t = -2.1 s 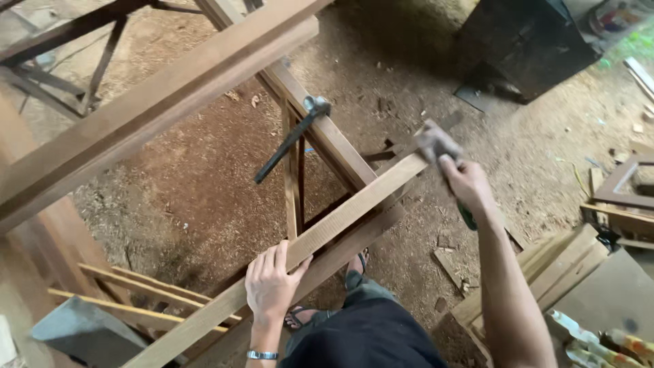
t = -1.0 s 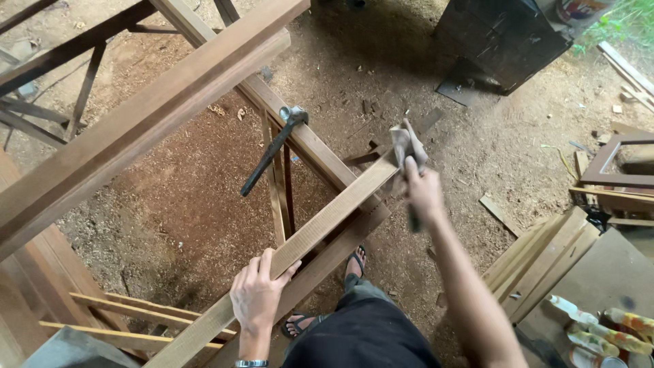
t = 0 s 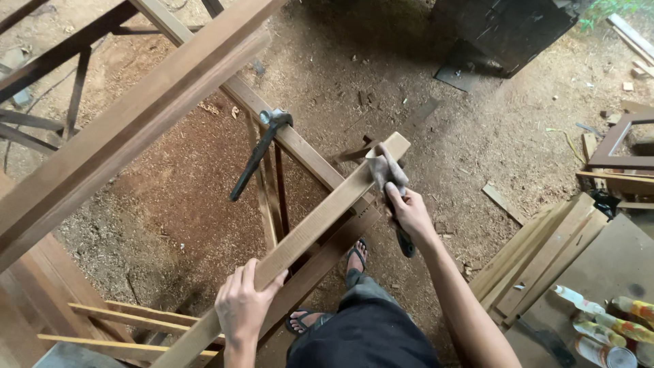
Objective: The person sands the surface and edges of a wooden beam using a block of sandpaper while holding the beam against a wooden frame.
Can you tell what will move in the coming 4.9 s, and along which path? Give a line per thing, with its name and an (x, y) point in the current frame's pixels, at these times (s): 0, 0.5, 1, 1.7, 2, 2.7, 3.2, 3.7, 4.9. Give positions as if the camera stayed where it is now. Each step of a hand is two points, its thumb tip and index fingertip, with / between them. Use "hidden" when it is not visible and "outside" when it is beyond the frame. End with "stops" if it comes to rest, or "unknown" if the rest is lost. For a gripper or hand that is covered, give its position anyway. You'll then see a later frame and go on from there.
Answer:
light wooden beam: (250, 281) (266, 272) (276, 264) (251, 275) (254, 278) (263, 269) (270, 263) (271, 262) (262, 270)
sandpaper block with handle: (390, 184) (401, 172) (394, 171) (400, 162) (400, 180) (383, 176) (401, 154) (391, 171) (400, 163)
left hand: (284, 275)/(254, 264) (352, 224)/(322, 197) (360, 202)/(337, 193) (351, 210)/(333, 192) (354, 205)/(336, 193) (353, 200)/(333, 185) (358, 196)/(336, 188) stops
right hand: (391, 185)/(387, 200) (399, 179)/(394, 196) (395, 179)/(392, 195) (393, 181)/(389, 199) (395, 180)/(389, 198) (387, 175)/(385, 192) (398, 166)/(393, 183) (397, 171)/(395, 189) (405, 167)/(401, 186)

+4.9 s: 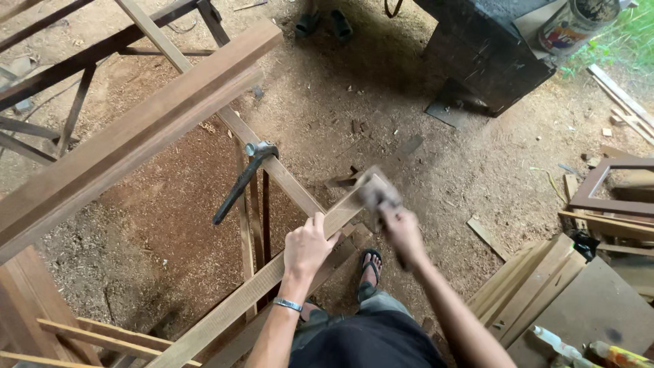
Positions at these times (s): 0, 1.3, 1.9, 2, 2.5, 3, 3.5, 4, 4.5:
light wooden beam: (235, 304) (204, 329) outside outside outside outside outside outside (151, 366)
sandpaper block with handle: (383, 202) (378, 225) (313, 246) (314, 251) (321, 254) (308, 256) (277, 280) (262, 287) (140, 366)
left hand: (341, 233)/(319, 222) (347, 238)/(333, 223) (326, 294)/(303, 263) (326, 293)/(305, 266) (342, 287)/(314, 268) (328, 289)/(298, 272) (302, 318)/(281, 301) (281, 339)/(256, 310) outside
right hand: (387, 207)/(383, 225) (382, 230)/(371, 241) (335, 255)/(326, 264) (344, 230)/(320, 236) (339, 222)/(323, 225) (331, 242)/(327, 246) (282, 276)/(283, 273) (275, 279)/(279, 276) (294, 213)/(299, 205)

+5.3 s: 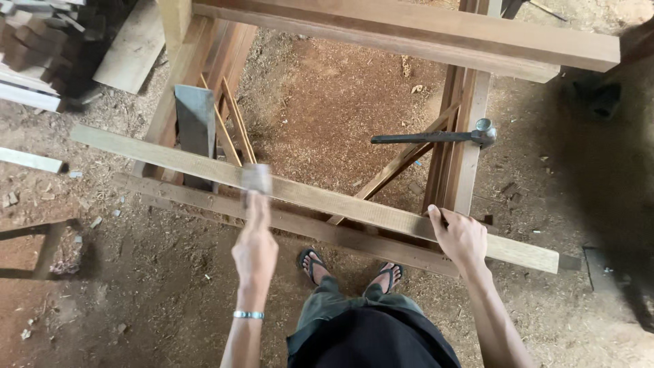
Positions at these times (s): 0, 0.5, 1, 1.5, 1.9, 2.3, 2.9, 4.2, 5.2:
light wooden beam: (312, 197) (301, 192) (307, 193) (304, 206) (294, 208) (293, 196) (279, 196) (277, 198) (286, 197)
sandpaper block with handle: (256, 184) (353, 206) (339, 186) (271, 186) (263, 192) (265, 194) (265, 200) (272, 205) (187, 180)
left hand: (269, 226)/(265, 189) (339, 227)/(337, 204) (321, 228)/(333, 189) (275, 235)/(270, 193) (271, 239)/(267, 201) (270, 238)/(268, 204) (273, 245)/(268, 210) (267, 248)/(274, 215) (191, 215)/(194, 199)
right hand: (430, 207)/(437, 220) (431, 205)/(437, 218) (437, 204)/(444, 213) (405, 261)/(418, 218) (393, 256)/(411, 211) (395, 235)/(407, 186) (392, 238)/(407, 188) (366, 213)/(382, 192) (285, 215)/(301, 181)

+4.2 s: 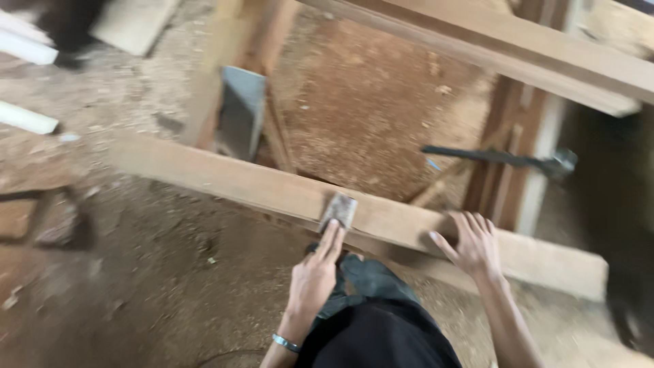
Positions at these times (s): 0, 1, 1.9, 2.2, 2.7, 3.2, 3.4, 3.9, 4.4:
light wooden beam: (358, 215) (394, 224) (366, 206) (363, 197) (377, 206) (376, 200) stops
sandpaper block with handle: (337, 215) (237, 171) (250, 162) (236, 150) (285, 157) (305, 173) (212, 140) (206, 137) (245, 142)
left hand: (326, 261)/(340, 227) (241, 213)/(243, 193) (237, 212)/(247, 169) (233, 194)/(236, 162) (280, 195)/(283, 172) (284, 210)/(288, 178) (224, 182)/(218, 139) (214, 182)/(214, 146) (237, 184)/(243, 151)
right hand: (433, 234)/(452, 213) (348, 226)/(367, 190) (298, 207)/(316, 158) (347, 196)/(369, 161) (385, 185)/(388, 186) (374, 178)/(376, 179) (374, 178)/(377, 179) (377, 177)/(380, 178) (380, 178)/(382, 178)

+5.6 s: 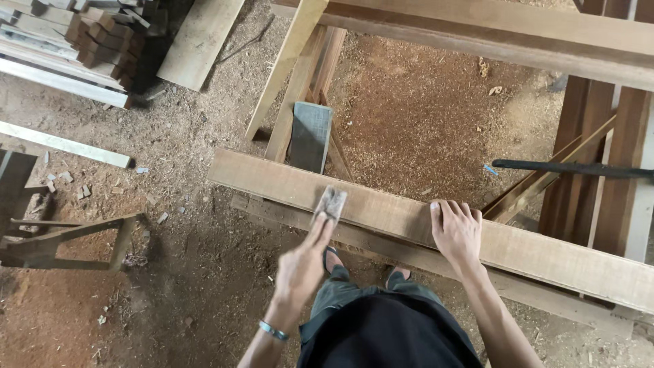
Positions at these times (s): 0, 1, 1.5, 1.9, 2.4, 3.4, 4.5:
light wooden beam: (434, 225) (436, 227) (432, 225) (435, 226) (433, 223) (435, 223) (460, 234)
sandpaper block with handle: (329, 208) (295, 191) (343, 203) (336, 197) (287, 178) (287, 175) (424, 225)
left hand: (300, 244)/(312, 210) (304, 240)/(307, 205) (318, 239)/(323, 205) (329, 237)/(320, 200) (307, 226)/(305, 191) (303, 224)/(300, 188) (410, 268)/(422, 236)
right hand: (435, 203)/(436, 203) (432, 206)/(434, 205) (432, 204)/(432, 203) (434, 204)/(435, 203) (435, 205)/(435, 204) (437, 205)/(438, 202) (523, 215)/(520, 213)

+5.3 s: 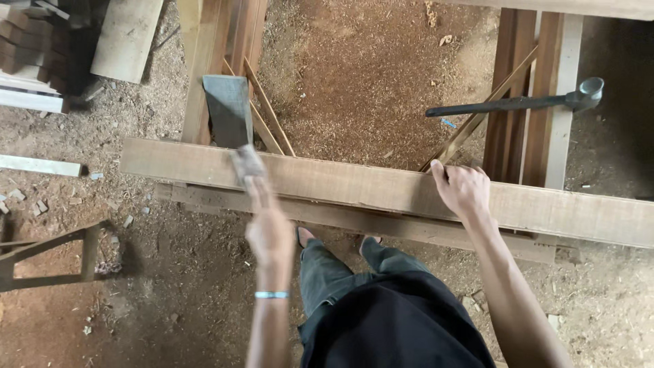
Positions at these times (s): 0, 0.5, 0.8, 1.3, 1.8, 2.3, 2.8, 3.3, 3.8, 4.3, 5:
light wooden beam: (404, 191) (378, 181) (388, 182) (379, 188) (370, 183) (345, 179) (341, 177) (361, 179) (374, 183) (381, 181) (389, 183)
sandpaper block with handle: (248, 167) (233, 155) (340, 172) (342, 173) (353, 186) (337, 185) (357, 190) (341, 169) (307, 164) (288, 165) (344, 161)
left hand: (273, 216)/(255, 173) (258, 186)/(237, 155) (323, 204)/(330, 181) (312, 214)/(338, 183) (336, 224)/(347, 189) (315, 229)/(334, 194) (327, 236)/(354, 199) (341, 226)/(355, 181) (313, 195)/(300, 181) (307, 198)/(295, 174) (352, 218)/(346, 167)
right hand: (435, 161)/(449, 187) (432, 158)/(446, 183) (435, 158)/(449, 182) (434, 162)/(449, 181) (436, 157)/(453, 177) (431, 162)/(441, 180) (429, 158)/(439, 174) (435, 159)/(442, 180) (438, 159)/(444, 180) (436, 158)/(442, 180) (440, 154)/(446, 176)

